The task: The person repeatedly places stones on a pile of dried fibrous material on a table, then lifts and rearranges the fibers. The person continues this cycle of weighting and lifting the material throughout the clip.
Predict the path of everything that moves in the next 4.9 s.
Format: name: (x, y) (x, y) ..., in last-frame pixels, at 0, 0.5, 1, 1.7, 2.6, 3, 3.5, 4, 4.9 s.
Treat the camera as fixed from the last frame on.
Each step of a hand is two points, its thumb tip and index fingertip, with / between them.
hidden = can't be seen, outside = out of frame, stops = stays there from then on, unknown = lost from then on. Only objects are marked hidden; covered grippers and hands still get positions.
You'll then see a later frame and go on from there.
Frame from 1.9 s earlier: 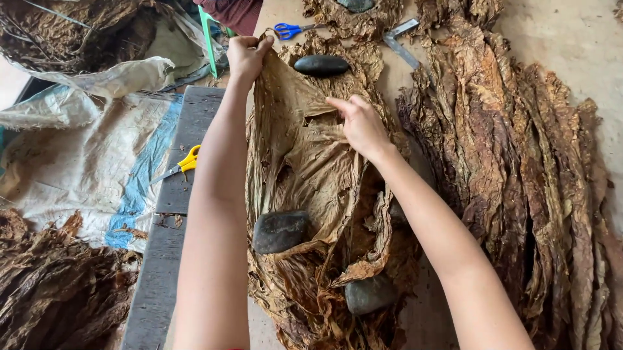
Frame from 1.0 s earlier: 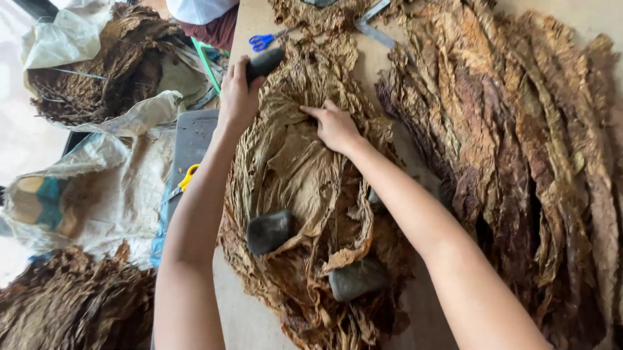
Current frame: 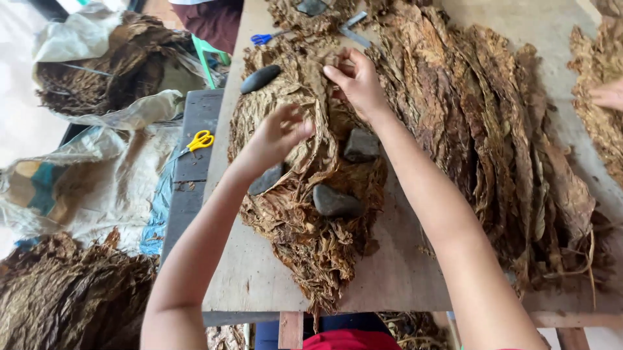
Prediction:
rough greenish-gray stone: (361, 146) (361, 146) (361, 146) (361, 146) (361, 146) (361, 146) (361, 146) (364, 147) (323, 97)
light tan dried tobacco leaf: (307, 122) (303, 106) (297, 107) (304, 115) (300, 118) (292, 121) (296, 121) (298, 122) (285, 133)
left hand: (313, 129)/(301, 105) (289, 66)/(296, 71) (279, 62)/(285, 67) (290, 95)/(291, 96) (297, 142)/(307, 108) (344, 143)/(330, 113) (347, 149)/(344, 123) (351, 154)/(349, 127) (318, 187)/(311, 161)
right hand: (322, 71)/(326, 61) (328, 42)/(329, 43) (330, 33)/(349, 3) (327, 81)/(323, 87) (319, 100)/(318, 90) (340, 107)/(319, 86) (361, 82)/(353, 54) (356, 165)/(354, 136) (329, 113)/(330, 106)

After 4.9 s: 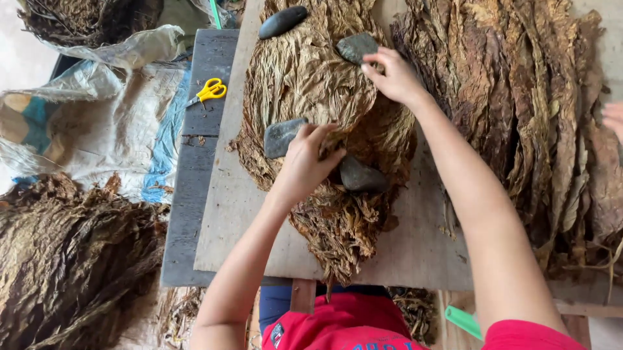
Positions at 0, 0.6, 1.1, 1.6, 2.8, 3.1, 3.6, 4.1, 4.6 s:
large rounded gray stone: (362, 175) (365, 163) (406, 107) (339, 175) (335, 180) stops
light tan dried tobacco leaf: (311, 87) (311, 91) (313, 102) (311, 82) stops
dark brown dried tobacco leaf: hidden hidden hidden hidden (339, 86) (422, 46) (466, 46) (475, 94) (448, 127)
left hand: (342, 154)/(337, 123) (338, 167)/(336, 162) (367, 200)/(362, 179) (168, 265)/(169, 263) (311, 56)/(310, 40) (349, 80)/(341, 48) (357, 91)/(370, 98) (371, 92)/(377, 111) (243, 84)/(241, 74)
right hand: (361, 69)/(362, 60) (354, 178)/(359, 148) (389, 133)/(388, 78) (339, 199)/(327, 149) (373, 159)/(367, 131) (428, 82)/(427, 54) (415, 64)/(473, 52) (385, 88)/(393, 71) (329, 130)/(338, 128)

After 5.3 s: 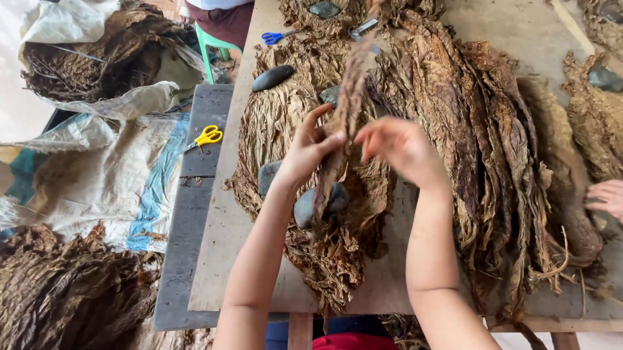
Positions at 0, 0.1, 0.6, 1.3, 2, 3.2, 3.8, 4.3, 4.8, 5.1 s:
large rounded gray stone: (320, 204) (320, 204) (320, 204) (320, 204) (320, 204) (320, 204) (320, 204) (320, 204) (307, 210) (317, 224)
dark brown dried tobacco leaf: (343, 117) (365, 115) (345, 124) (330, 98) (313, 137) (386, 137) (286, 127) (284, 145) (243, 125) (302, 141)
left hand: (345, 139)/(329, 109) (370, 160)/(360, 122) (321, 119)/(326, 118) (328, 130)/(324, 121) (270, 112)/(268, 105) (314, 143)/(333, 135) (326, 150)/(315, 155) (318, 170)/(307, 152) (336, 150)/(310, 127) (319, 158)/(311, 137)
right hand: (365, 145)/(356, 137) (377, 111)/(376, 102) (367, 123)/(365, 121) (324, 147)/(322, 130) (368, 110)/(363, 110) (374, 110)/(381, 102) (350, 134)/(351, 118) (347, 134)/(342, 123) (310, 230)/(312, 194) (326, 238)/(296, 200)

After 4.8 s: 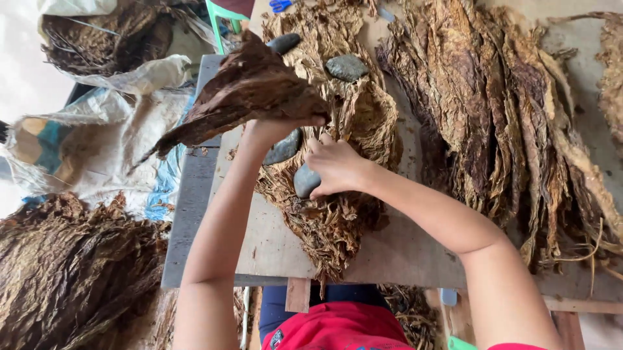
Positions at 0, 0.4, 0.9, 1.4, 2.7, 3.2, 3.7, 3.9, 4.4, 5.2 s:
large rounded gray stone: (311, 179) (313, 188) (343, 152) (329, 168) (314, 176) (324, 184) stops
dark brown dried tobacco leaf: (248, 92) (308, 111) (367, 105) (341, 111) (264, 157) (280, 114) (329, 120) (332, 121) (307, 90) (324, 97)
left hand: (339, 117)/(315, 96) (324, 128)/(317, 106) (351, 178)/(345, 167) (328, 192)/(325, 161) unknown
right hand: (313, 199)/(317, 164) (321, 199)/(295, 163) (339, 157)/(333, 134) (328, 193)/(321, 151) (308, 179)/(309, 155) (293, 141)/(302, 106) (374, 102)/(373, 96) (383, 111)/(383, 106) (325, 61)/(328, 53) (375, 58)/(375, 57)

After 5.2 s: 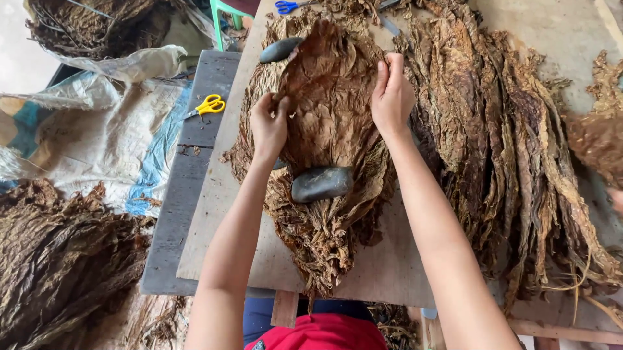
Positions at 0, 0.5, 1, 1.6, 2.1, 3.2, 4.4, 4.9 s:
flat blue-gray four-sided stone: (278, 163) (278, 163) (278, 163) (272, 151) (270, 149) (289, 123) (279, 116) (279, 116)
rough greenish-gray stone: (355, 78) (355, 78) (355, 78) (355, 78) (355, 78) (355, 78) (373, 47) (351, 106)
dark brown dried tobacco leaf: (328, 97) (323, 103) (318, 108) (319, 108) (320, 107) (316, 117) (379, 127) (376, 130)
left hand: (288, 97)/(286, 105) (286, 102)/(275, 112) (297, 135)/(282, 133) (274, 164)/(274, 138) (284, 177)/(256, 166) (288, 146)/(269, 117) (361, 69)/(355, 45) (337, 132)/(328, 91)
right hand: (383, 63)/(382, 62) (368, 77)/(374, 68) (289, 142)/(291, 110) (284, 166)/(287, 121) (282, 166)/(286, 110) (303, 126)/(306, 101) (351, 148)/(360, 112) (357, 155)/(355, 131)

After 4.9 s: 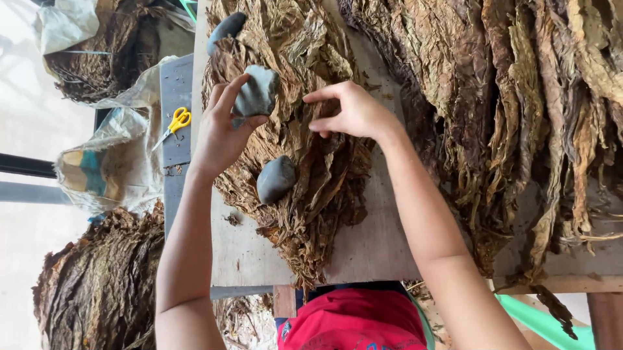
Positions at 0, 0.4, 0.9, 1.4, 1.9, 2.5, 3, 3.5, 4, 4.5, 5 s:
large rounded gray stone: (276, 180) (276, 180) (276, 180) (276, 180) (276, 180) (280, 165) (242, 146) (296, 163) (280, 162) stops
rough greenish-gray stone: (256, 92) (281, 118) (277, 111) (271, 97) (310, 89) (301, 93) stops
dark brown dried tobacco leaf: (287, 112) (241, 112) (230, 100) (241, 96) (205, 137) (205, 137) (205, 137) (205, 137) (239, 106) (228, 93) (216, 77)
left hand: (272, 118)/(247, 76) (294, 143)/(280, 104) (292, 137)/(268, 96) (289, 115)/(268, 90) (317, 108)/(293, 64) (293, 185)/(280, 147) (232, 139)/(243, 124) (304, 167)/(307, 137) (253, 54)/(245, 59) (241, 19)/(243, 19) (236, 6)/(245, 12)
right hand: (312, 131)/(307, 103) (308, 98)/(316, 78) (294, 68)/(307, 55) (318, 54)/(329, 56) (326, 93)/(326, 93) (347, 161)/(344, 161) (357, 177)/(316, 167) (360, 147)/(345, 141) (262, 54)/(262, 39) (249, 22)/(257, 26) (237, 7)/outside

